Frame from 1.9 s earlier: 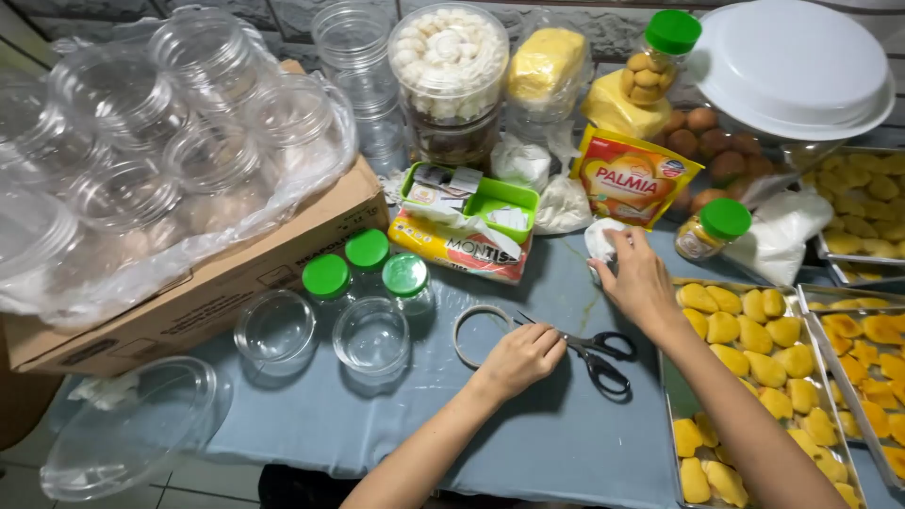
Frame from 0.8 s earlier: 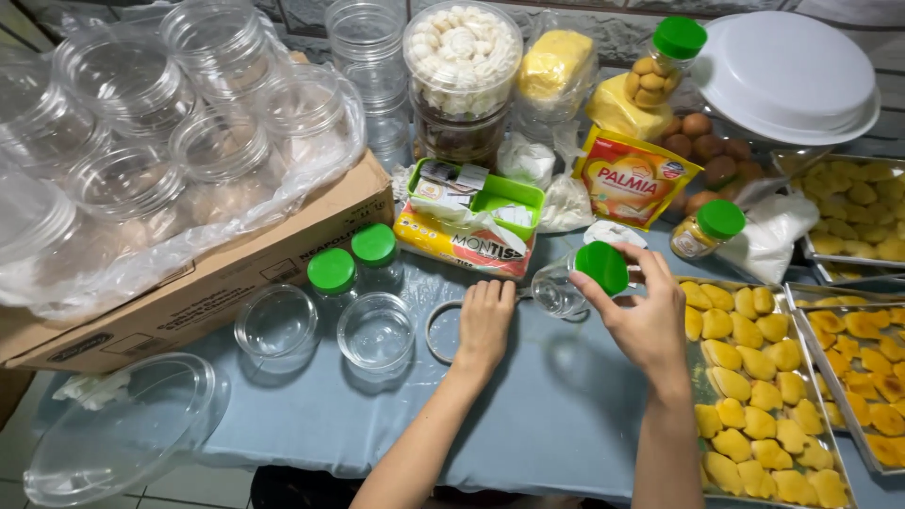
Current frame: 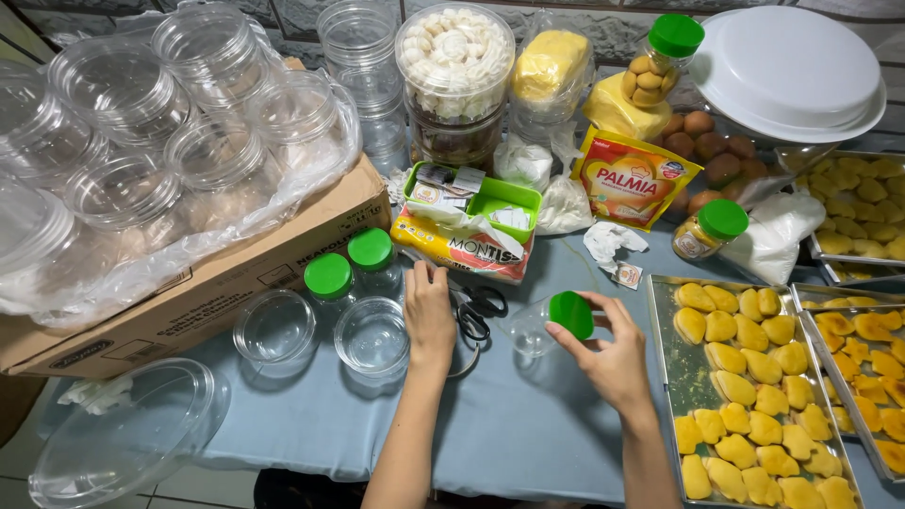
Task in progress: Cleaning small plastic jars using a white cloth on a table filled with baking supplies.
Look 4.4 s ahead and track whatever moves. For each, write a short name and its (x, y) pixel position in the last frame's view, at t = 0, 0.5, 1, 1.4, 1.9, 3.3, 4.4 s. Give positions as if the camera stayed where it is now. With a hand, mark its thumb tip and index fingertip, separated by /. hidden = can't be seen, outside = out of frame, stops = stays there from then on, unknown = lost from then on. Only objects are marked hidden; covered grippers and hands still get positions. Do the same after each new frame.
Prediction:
small clear plastic jar: (539, 328) (506, 305) (542, 329) (547, 326) (543, 322) (520, 317) (523, 316)
green screw lid: (571, 315) (533, 307) (565, 315) (570, 311) (586, 317) (574, 318) (574, 318)
black-handled scissors: (468, 305) (460, 278) stops
left hand: (442, 279)/(443, 279) (471, 284)/(490, 259) (563, 358)/(545, 306) (571, 356)/(543, 306) (556, 337)/(528, 295) (549, 322)/(517, 289) (529, 308)/(514, 287)
right hand: (548, 329)/(577, 295) (506, 318)/(545, 288) (540, 315)/(583, 309) (572, 329)/(574, 271) (590, 303)/(562, 294) (524, 334)/(545, 311) (526, 332)/(559, 296)

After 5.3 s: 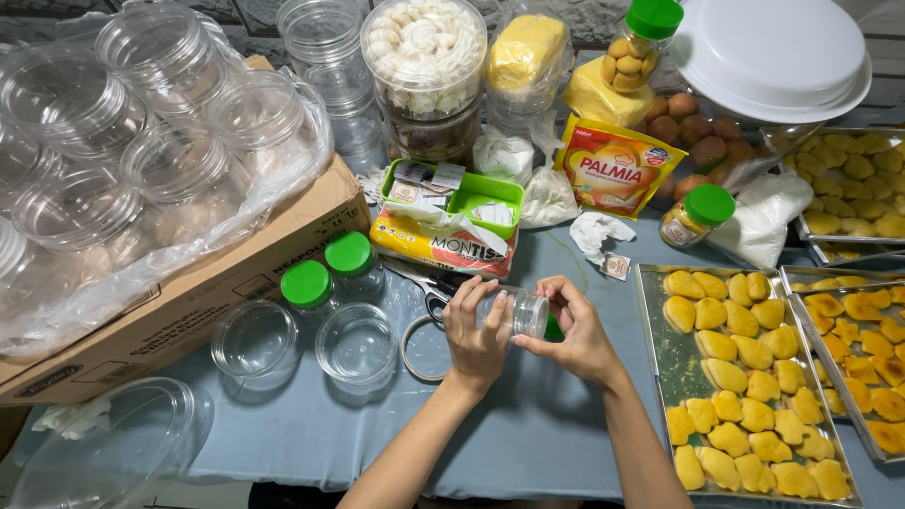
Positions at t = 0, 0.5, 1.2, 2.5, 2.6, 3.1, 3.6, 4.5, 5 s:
small clear plastic jar: (512, 312) (512, 302) (504, 298) (521, 312) (518, 313) (507, 312) (514, 311) (520, 295) (515, 295)
translucent inner jar cap: (542, 317) (545, 301) (561, 312) (561, 312) (561, 312) (561, 312) (561, 312) hidden hidden
white wiping cloth: (598, 232) (598, 232) (598, 232) (530, 316) (539, 326) (528, 333) (532, 332) (541, 297) (535, 299)
left hand: (508, 296)/(506, 292) (503, 295)/(498, 281) (520, 302)/(482, 271) (525, 332)/(517, 304) (515, 332)/(519, 311) (517, 305)/(501, 306) (514, 303)/(519, 290) (518, 298)/(523, 282) (520, 300)/(517, 278)
right hand: (517, 338)/(548, 304) (520, 323)/(554, 288) (568, 268)/(581, 246) (537, 328)/(530, 334) (532, 337)/(522, 334) (530, 347)/(522, 338) (527, 345)/(523, 327) (541, 297)/(528, 299) (538, 298)/(522, 290)

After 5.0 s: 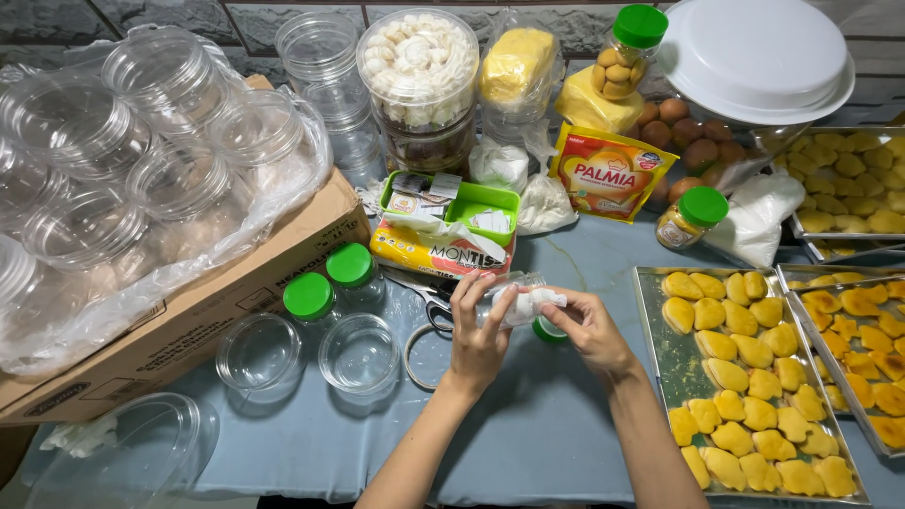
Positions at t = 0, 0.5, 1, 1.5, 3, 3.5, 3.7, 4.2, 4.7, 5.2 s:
small clear plastic jar: (512, 300) (519, 298) (503, 298) (508, 306) (523, 299) (534, 307) (531, 304) (522, 304) (507, 310) (515, 310)
white wiping cloth: (530, 303) (536, 303) (533, 304) (522, 314) (536, 310) (537, 313) (534, 308) (532, 309) (496, 312) (501, 320)
left hand: (517, 305)/(513, 283) (521, 317)/(499, 274) (503, 311)/(481, 273) (500, 305)/(489, 262) (513, 317)/(497, 269) (519, 325)/(523, 302) (509, 331)/(502, 273) (507, 325)/(495, 268) (464, 305)/(483, 261) (474, 309)/(493, 262)
right hand: (534, 302)/(519, 295) (542, 301)/(529, 297) (528, 319)/(528, 305) (524, 316)/(526, 323) (530, 323)/(530, 304) (539, 329)/(539, 322) (529, 332)/(537, 320) (535, 320)/(539, 317) (502, 354)/(490, 323) (514, 334)/(493, 326)

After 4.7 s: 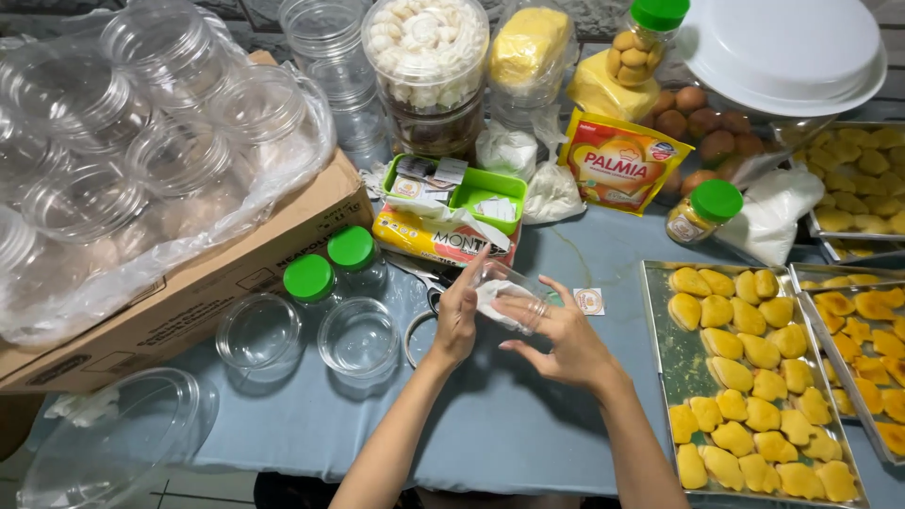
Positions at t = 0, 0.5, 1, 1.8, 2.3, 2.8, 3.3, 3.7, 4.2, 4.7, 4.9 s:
small clear plastic jar: (509, 298) (518, 299) (510, 282) (513, 287) (524, 287) (528, 292) (513, 300) (521, 300) (531, 310) (519, 303) (516, 317)
white wiping cloth: (498, 300) (503, 309) (500, 283) (513, 297) (524, 297) (526, 301) (523, 303) (522, 305) (518, 322) (511, 301) (506, 313)
left hand: (466, 292)/(487, 248) (476, 297)/(497, 249) (479, 294)/(482, 256) (485, 297)/(486, 256) (520, 315)/(502, 257) (516, 315)/(501, 264) (513, 311)/(505, 265) (521, 331)/(503, 262) (519, 325)/(519, 297) (513, 319)/(489, 289) (510, 319)/(504, 285)
right hand: (502, 342)/(492, 311) (516, 323)/(495, 315) (513, 321)/(511, 299) (522, 314)/(515, 304) (540, 307)/(532, 296) (533, 310)/(530, 304) (533, 305)/(535, 322) (538, 316)/(537, 316) (531, 336)/(517, 316) (537, 344)/(550, 305) (520, 387)/(510, 320)

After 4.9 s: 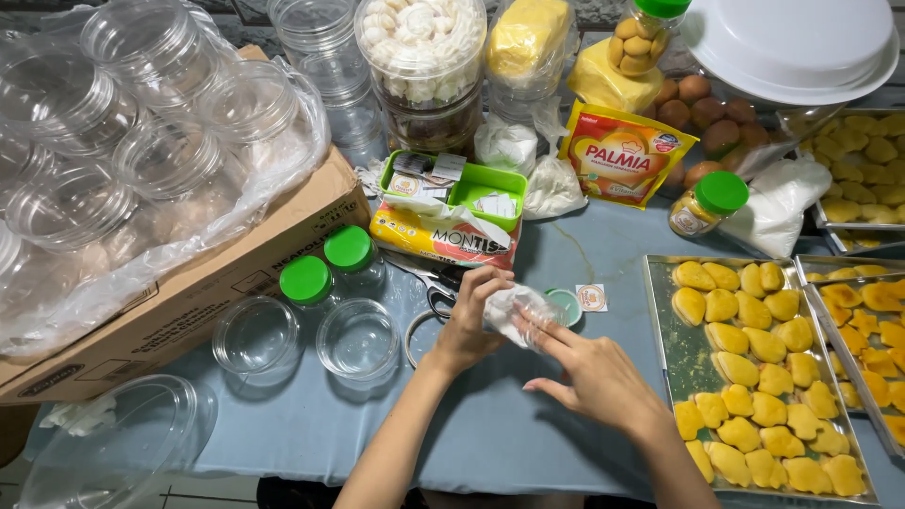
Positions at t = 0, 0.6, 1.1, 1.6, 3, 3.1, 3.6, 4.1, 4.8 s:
small clear plastic jar: (520, 317) (519, 326) (523, 319) (525, 326) (534, 344) (532, 346) (540, 340) (550, 342) (543, 334)
white wiping cloth: (511, 312) (511, 322) (506, 317) (511, 323) (525, 320) (523, 326) (528, 332) (533, 344) (539, 321)
left hand: (514, 318)/(508, 284) (515, 305)/(514, 291) (515, 304)/(511, 285) (524, 317)/(520, 291) (514, 330)/(531, 334) (510, 309)/(536, 356) (532, 366)/(533, 313) (532, 346)/(542, 331) (526, 325)/(541, 292)
right hand: (526, 387)/(514, 320) (549, 329)/(501, 342) (513, 398)/(516, 336) (505, 382)/(510, 336) (543, 388)/(525, 340) (578, 361)/(530, 342) (544, 408)/(513, 350) (552, 398)/(524, 358) (574, 378)/(515, 336)

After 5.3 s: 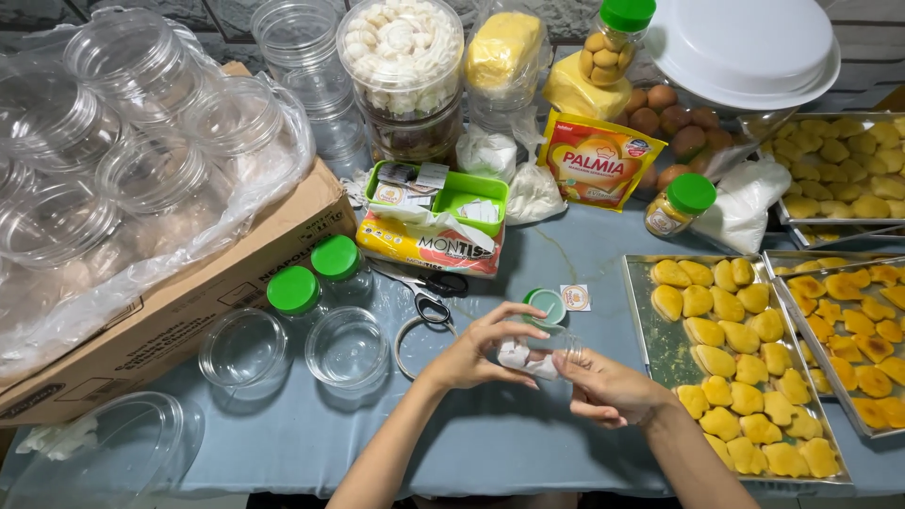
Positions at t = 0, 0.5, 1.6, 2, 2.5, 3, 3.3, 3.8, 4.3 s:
small clear plastic jar: (539, 351) (543, 340) (552, 341) (550, 341) (543, 328) (546, 345) (540, 354) (530, 348) (550, 339)
white wiping cloth: (520, 356) (527, 325) (532, 341) (529, 343) (554, 334) (538, 345) (527, 330) (523, 338) (546, 352)
left hand: (532, 386)/(545, 339) (524, 349)/(530, 294) (530, 365)/(539, 308) (527, 372)/(536, 316) (531, 361)/(536, 304) (534, 360)/(544, 334) (530, 350)/(536, 319) (515, 341)/(524, 326) (526, 343)/(541, 328)
right hand: (552, 359)/(517, 373) (548, 374)/(515, 345) (564, 352)/(536, 339) (550, 370)/(527, 355) (557, 360)/(554, 345) (532, 408)/(517, 363) (546, 392)/(520, 352) (535, 400)/(507, 341) (584, 348)/(530, 350)

